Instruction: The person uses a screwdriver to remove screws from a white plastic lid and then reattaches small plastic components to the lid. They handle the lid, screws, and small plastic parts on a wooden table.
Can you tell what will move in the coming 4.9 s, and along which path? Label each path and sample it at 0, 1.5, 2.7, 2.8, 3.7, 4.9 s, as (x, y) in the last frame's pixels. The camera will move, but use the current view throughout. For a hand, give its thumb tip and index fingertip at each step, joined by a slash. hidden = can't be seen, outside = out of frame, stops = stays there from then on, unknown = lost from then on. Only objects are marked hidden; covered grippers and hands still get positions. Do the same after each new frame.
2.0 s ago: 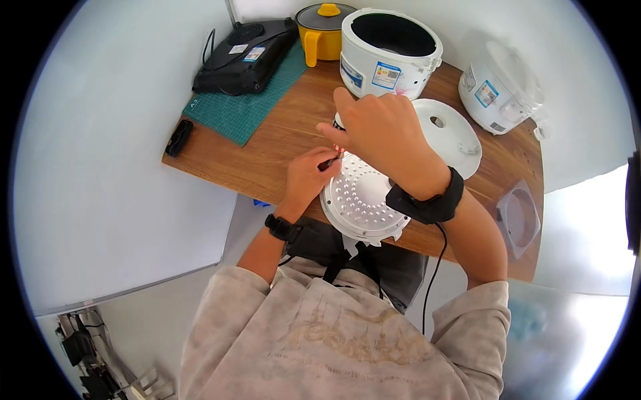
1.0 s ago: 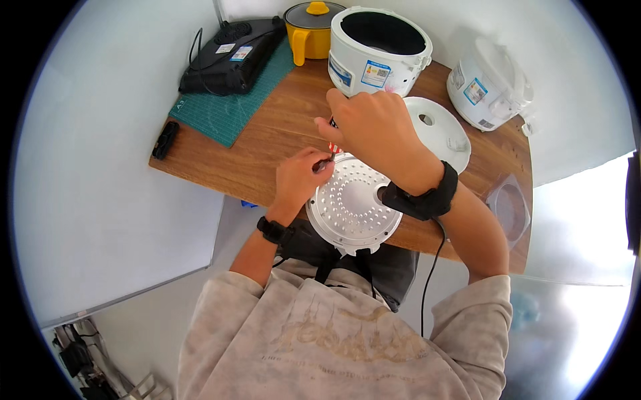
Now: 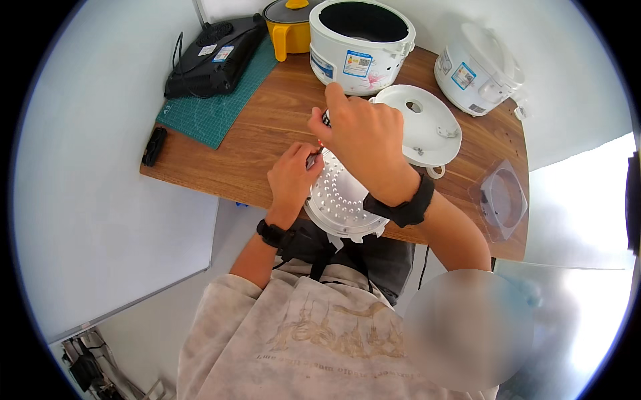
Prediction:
red and white flag-pattern screwdriver: (325, 125) (446, 211) (449, 233) (449, 233) (438, 221) (435, 221)
round dimpled metal inner lid: (347, 193) (360, 181) (370, 182) stops
left hand: (319, 158)/(315, 154) (340, 209)/(338, 207) (328, 193)/(332, 182) (332, 192)/(335, 181) (356, 205)/(350, 186) (357, 188)/(350, 184)
right hand: (324, 110)/(341, 114) (458, 205)/(477, 194) (463, 231)/(478, 224) (463, 231)/(477, 224) (464, 224)/(476, 218) (459, 234)/(477, 222)

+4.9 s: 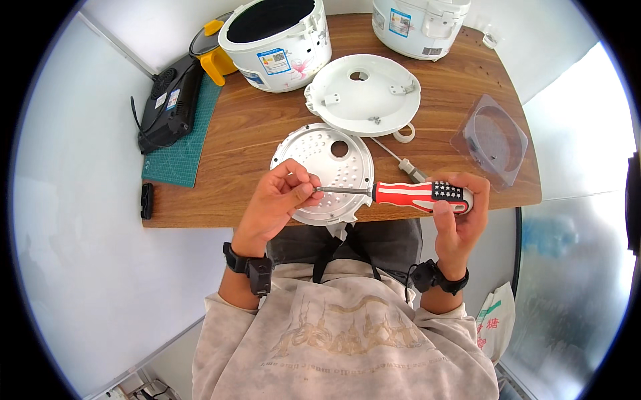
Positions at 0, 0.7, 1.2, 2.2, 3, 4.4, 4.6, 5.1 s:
red and white flag-pattern screwdriver: (401, 194) (395, 193) (400, 194) (417, 184) (405, 175) (348, 142) (341, 144) (296, 149)
round dimpled metal inner lid: (322, 173) (322, 173) (322, 173) (322, 173) (289, 182) (281, 180) stops
small dark screw: (317, 189) (316, 186) (318, 184) (344, 173) (336, 168) (306, 169) (304, 169) hidden
left hand: (310, 184)/(303, 182) (311, 179)/(302, 175) (301, 171)/(304, 168) (317, 174)/(320, 162) (279, 212)/(294, 190) (322, 200)/(317, 168) stops
right hand: (434, 201)/(454, 181) (415, 204)/(435, 179) (430, 207)/(446, 182) (433, 201)/(453, 177) (422, 189)/(440, 166) (351, 136)/(370, 106) (341, 140)/(361, 107) (306, 154)/(281, 112)

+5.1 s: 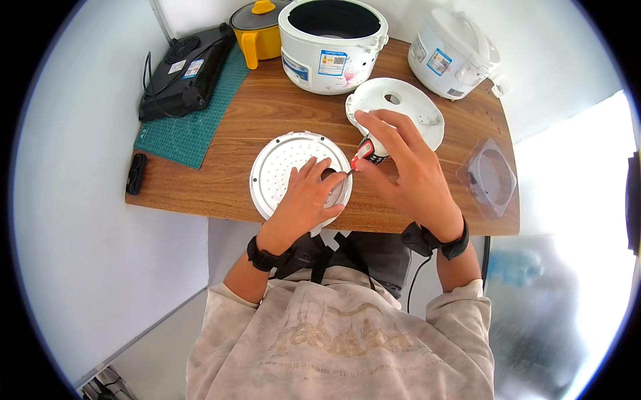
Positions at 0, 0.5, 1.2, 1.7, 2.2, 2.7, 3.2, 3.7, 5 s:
red and white flag-pattern screwdriver: (363, 155) (363, 159) (355, 154) (360, 164) (359, 166) (359, 168) (355, 161) (345, 145) hidden
right hand: (367, 161)/(362, 117) (360, 150)/(367, 130) (361, 151)/(358, 127) (356, 126)/(388, 148) (348, 137)/(358, 136) (363, 155)/(353, 145) (343, 131)/(370, 130) (361, 152)/(358, 131) (340, 153)/(350, 134)

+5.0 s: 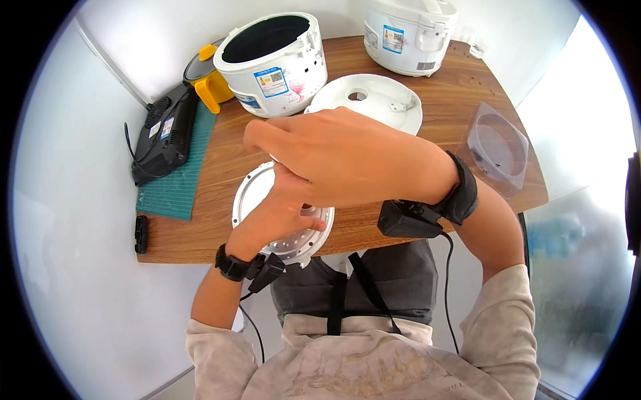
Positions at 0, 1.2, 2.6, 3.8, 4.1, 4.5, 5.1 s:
red and white flag-pattern screwdriver: hidden (283, 167) (284, 172) (241, 241) (179, 236) (165, 218) (168, 211)
left hand: (327, 232)/(324, 183) (323, 228)/(324, 184) (322, 230)/(324, 183) (243, 232)/(255, 223) (191, 236)/(184, 234) (172, 225)/(163, 216) (170, 216)/(160, 205)
right hand: (279, 173)/(284, 149) (288, 182)/(296, 149) (291, 186)/(308, 150) (289, 285)/(298, 263) (366, 250)/(373, 241) (430, 225)/(435, 224) (414, 240)/(420, 240)

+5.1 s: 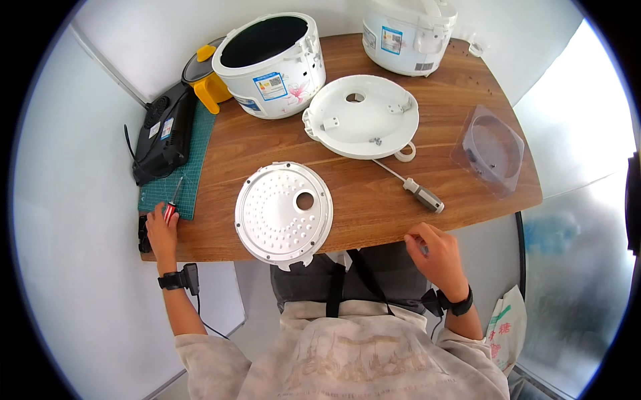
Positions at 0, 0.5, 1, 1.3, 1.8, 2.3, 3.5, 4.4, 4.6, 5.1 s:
round dimpled metal inner lid: (284, 214) (286, 210) (278, 208) (261, 201) (213, 178) (210, 190) (237, 183) stops
white plastic outer lid: (362, 116) (362, 116) (362, 116) (362, 116) (362, 116) (362, 116) (362, 116) (364, 109) (360, 125) (328, 207)
left hand: (173, 214)/(162, 204) (297, 261)/(299, 247) (273, 249)/(267, 251) (218, 229)/(201, 231) (163, 192)/(162, 175) (168, 203)/(163, 188) (206, 205)/(193, 188) (238, 244)/(239, 235) (237, 250)/(238, 240) (257, 238)/(253, 220)
right hand: (408, 237)/(414, 237) (396, 241)/(400, 238) (395, 242)/(399, 240) (395, 241)/(398, 239) (394, 241)/(397, 238) (394, 239)/(397, 237) (413, 200)/(421, 189) (422, 125)/(426, 114) (425, 135)/(429, 123) (385, 174)/(388, 162)

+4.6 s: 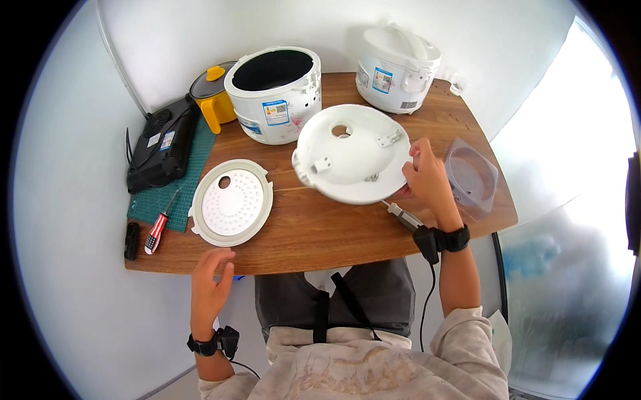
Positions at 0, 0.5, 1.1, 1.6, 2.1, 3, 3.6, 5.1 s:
white plastic outer lid: (354, 154) (321, 227) (320, 225) (323, 225) (323, 228) (322, 225) (329, 226) (335, 219)
left hand: (229, 265)/(231, 255) (250, 254)/(247, 238) (275, 249)/(262, 227) (284, 254)/(266, 228) (298, 269)/(274, 230) (262, 186)/(271, 183) (308, 186)/(323, 166) (318, 183)/(331, 162)
right hand: (408, 165)/(413, 155) (372, 200)/(376, 189) (359, 192)/(366, 179) (363, 224)/(363, 218) (359, 220)/(359, 219) (359, 220)/(360, 219) (361, 220)/(362, 218) (338, 193)/(331, 184)

